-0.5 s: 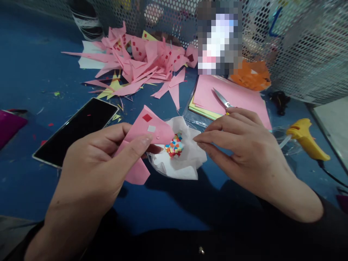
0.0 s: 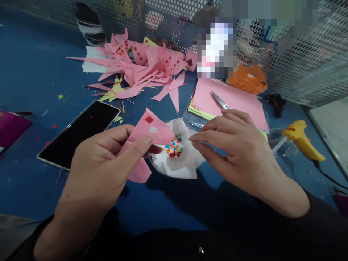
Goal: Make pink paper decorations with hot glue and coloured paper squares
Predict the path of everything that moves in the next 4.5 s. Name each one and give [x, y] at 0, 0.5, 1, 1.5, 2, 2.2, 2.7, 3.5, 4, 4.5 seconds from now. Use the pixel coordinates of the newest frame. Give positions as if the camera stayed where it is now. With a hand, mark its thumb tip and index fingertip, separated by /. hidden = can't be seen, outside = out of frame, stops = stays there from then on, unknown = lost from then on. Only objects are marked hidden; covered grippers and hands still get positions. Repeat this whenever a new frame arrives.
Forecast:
folded pink paper decoration with red and white squares: [147, 139] [147, 139] [147, 138] [148, 138] [148, 137] [148, 138] [148, 137] [194, 121] [203, 138] [209, 137]
small blue paper square: hidden hidden hidden hidden hidden hidden hidden [238, 139] [229, 145] [228, 143]
left hand: [154, 134]/[159, 142] [151, 136]/[157, 141] [152, 136]/[158, 140] [151, 136]/[158, 142] [150, 135]/[157, 141] [152, 135]/[158, 142] [151, 135]/[157, 139] [212, 121]/[201, 129] [218, 141]/[200, 130] [214, 148]/[213, 145]
right hand: [196, 140]/[193, 144] [185, 132]/[181, 136] [183, 133]/[183, 138] [182, 132]/[182, 139] [188, 136]/[188, 142] [186, 136]/[189, 145] [184, 132]/[186, 141] [248, 141]/[247, 151] [231, 146]/[227, 154] [234, 143]/[232, 152]

